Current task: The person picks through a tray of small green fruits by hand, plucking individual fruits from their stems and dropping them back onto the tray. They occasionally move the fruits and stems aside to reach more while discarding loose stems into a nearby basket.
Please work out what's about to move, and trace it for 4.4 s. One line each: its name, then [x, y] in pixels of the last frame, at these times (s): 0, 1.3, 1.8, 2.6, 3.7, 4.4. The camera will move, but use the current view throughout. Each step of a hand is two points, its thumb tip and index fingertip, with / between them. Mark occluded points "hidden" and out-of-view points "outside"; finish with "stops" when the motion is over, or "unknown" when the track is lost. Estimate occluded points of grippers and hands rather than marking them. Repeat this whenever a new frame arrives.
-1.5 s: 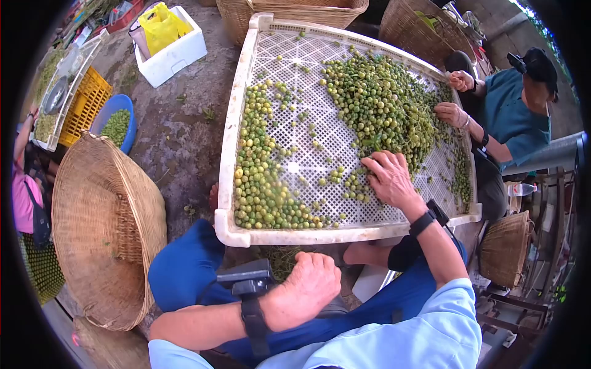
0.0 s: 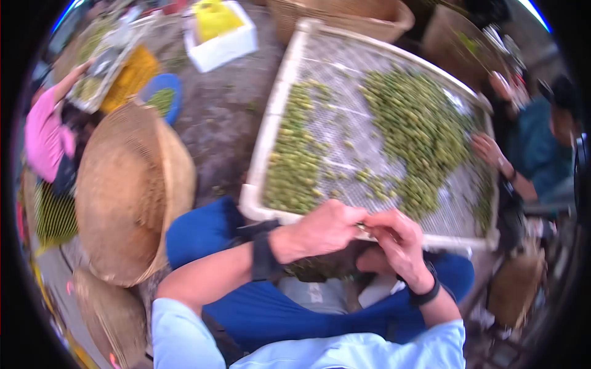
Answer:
left hand: [361, 232]/[367, 223] [379, 215]/[378, 210] [383, 218]/[375, 216] [397, 210]/[390, 211] [362, 256]/[368, 251] [362, 219]/[364, 214]
right hand: [378, 229]/[371, 223] [386, 214]/[385, 213] [387, 225]/[391, 218] [412, 210]/[402, 202] [412, 181]/[396, 185] [409, 180]/[405, 180]

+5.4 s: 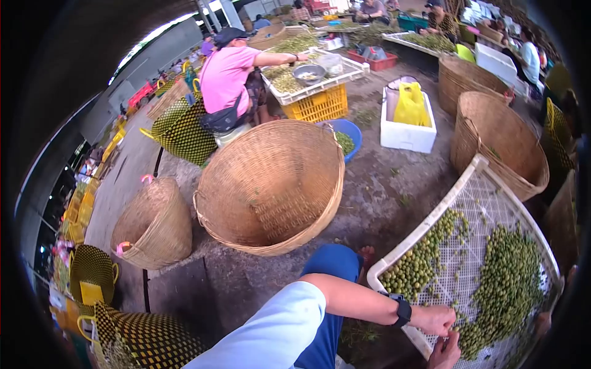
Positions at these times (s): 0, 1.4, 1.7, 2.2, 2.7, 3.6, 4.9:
left hand: [442, 334]/[439, 329] [382, 358]/[388, 356] [375, 353]/[381, 350] [422, 339]/[424, 335] [434, 329]/[433, 326] [397, 367]/[400, 364] [454, 328]/[443, 324]
right hand: [443, 335]/[451, 327] [455, 320]/[455, 316] [428, 310]/[436, 293] [447, 326]/[455, 323] [434, 337]/[441, 332] [459, 328]/[466, 318] [453, 340]/[454, 331]

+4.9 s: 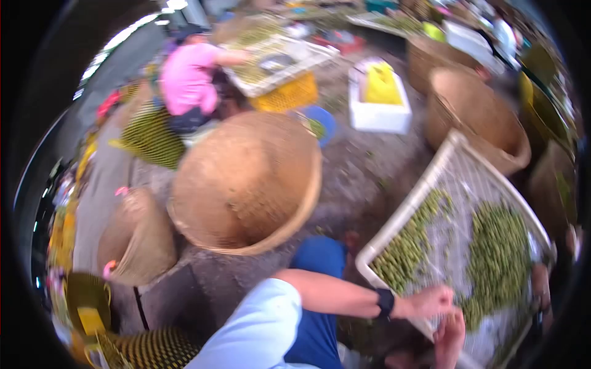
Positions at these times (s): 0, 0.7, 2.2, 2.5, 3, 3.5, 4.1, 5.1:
left hand: [451, 308]/[439, 306] [455, 239]/[448, 247] [444, 293]/[439, 295] [438, 295]/[434, 296] [383, 350]/[378, 337] [379, 333]/[384, 330] [380, 330]/[385, 326] [437, 290]/[441, 287]
right hand: [452, 319]/[452, 310] [445, 288]/[446, 279] [454, 293]/[452, 286] [446, 298]/[445, 291] [424, 296]/[426, 283] [445, 279]/[449, 272] [444, 265]/[447, 262] [447, 289]/[440, 290]

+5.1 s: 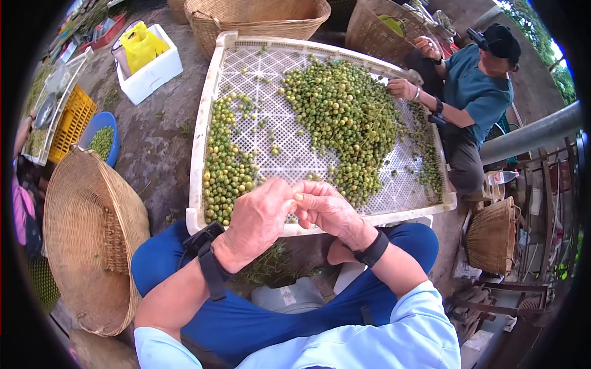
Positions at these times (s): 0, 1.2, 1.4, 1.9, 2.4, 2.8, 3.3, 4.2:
small yellow-green fruit: hidden [321, 178] [326, 180] [316, 202] [309, 198] hidden hidden hidden
left hand: [287, 202]/[287, 198] [309, 260]/[315, 252] [309, 239]/[310, 231] [301, 203]/[309, 201] [307, 200]/[303, 201] [314, 276]/[296, 268] [309, 268]/[309, 260] [304, 205]/[299, 209]
right hand: [299, 192]/[292, 199] [321, 182]/[320, 174] [329, 184]/[325, 176] [319, 210]/[312, 202] [314, 199]/[314, 207] [285, 198]/[281, 186] [332, 193]/[324, 183] [312, 210]/[312, 205]

